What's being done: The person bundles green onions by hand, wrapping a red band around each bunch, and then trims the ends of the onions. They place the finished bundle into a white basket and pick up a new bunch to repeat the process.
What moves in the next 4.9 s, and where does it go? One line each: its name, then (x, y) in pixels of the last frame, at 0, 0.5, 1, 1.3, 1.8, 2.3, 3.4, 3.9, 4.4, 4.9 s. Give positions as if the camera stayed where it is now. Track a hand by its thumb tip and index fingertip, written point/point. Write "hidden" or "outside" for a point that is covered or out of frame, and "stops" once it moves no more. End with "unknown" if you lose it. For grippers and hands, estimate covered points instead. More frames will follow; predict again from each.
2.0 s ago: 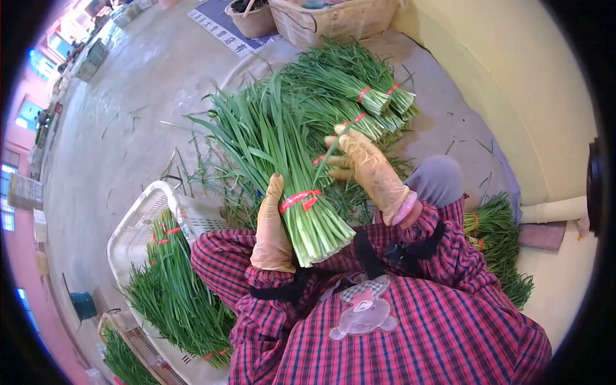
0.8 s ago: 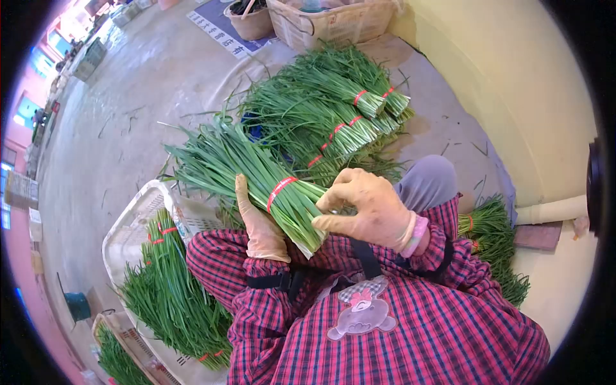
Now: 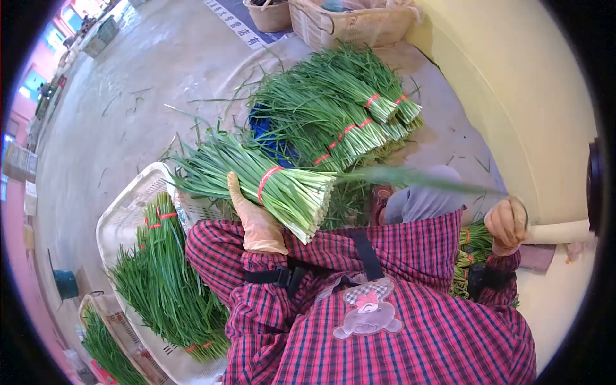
red-banded green onion bundle: (252, 177) (252, 170) (252, 170) (250, 174) (262, 170) (283, 134) (295, 126) (296, 142) (292, 147) (291, 137)
single green onion leaf: hidden (311, 195) (334, 222) (407, 263) hidden hidden hidden hidden hidden hidden
left hand: (229, 174)/(252, 162) (236, 170)/(257, 156) (231, 171)/(253, 154) (228, 173)/(248, 159) (243, 170)/(272, 157) (271, 170)/(277, 155) (297, 175)/(286, 155) (287, 167)/(283, 156) (264, 173)/(272, 167) (286, 169)/(278, 158)
right hand: (512, 206)/(510, 224) (316, 202)/(325, 191) (348, 240)/(355, 245) (476, 278)/(474, 277) (384, 188)/(375, 170) (298, 150)/(306, 125) (295, 157)/(310, 119) (299, 155)/(309, 129) (309, 148)/(313, 132) (315, 138)/(321, 118)

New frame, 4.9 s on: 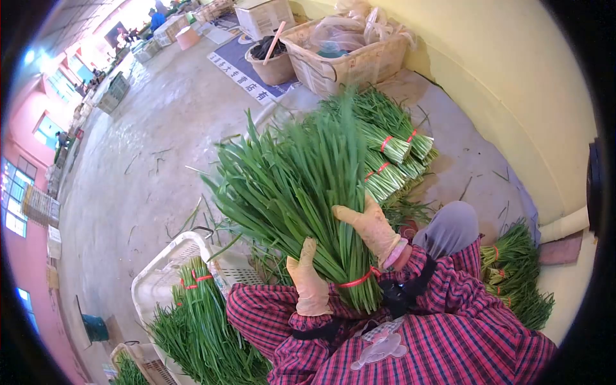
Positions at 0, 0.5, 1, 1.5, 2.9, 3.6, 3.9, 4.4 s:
red-banded green onion bundle: (313, 210) (314, 218) (397, 199) (383, 223) (430, 212) (537, 218) (526, 246) (517, 251)
left hand: (312, 240)/(304, 228) (302, 236)/(300, 226) (298, 230)/(315, 210) (371, 221)/(405, 217) (402, 235)/(391, 221) (459, 243)/(441, 221) (428, 244)/(415, 223) (385, 234)/(377, 226)
right hand: (334, 210)/(338, 186) (349, 245)/(357, 208) (439, 226)/(392, 240) (429, 233)/(397, 247) (409, 275)/(404, 228) (536, 240)/(534, 236) (521, 252)/(519, 253) (453, 250)/(449, 250)

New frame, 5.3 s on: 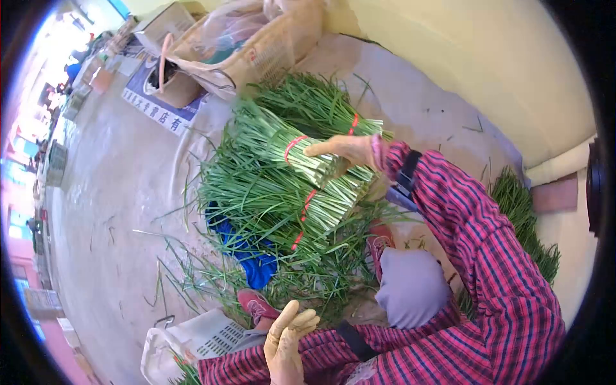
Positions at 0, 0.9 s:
red-banded green onion bundle: (279, 141) (224, 298)
left hand: (287, 328)/(291, 306) (273, 371)/(262, 343)
right hand: (308, 154)/(311, 167) (275, 379)/(271, 323)

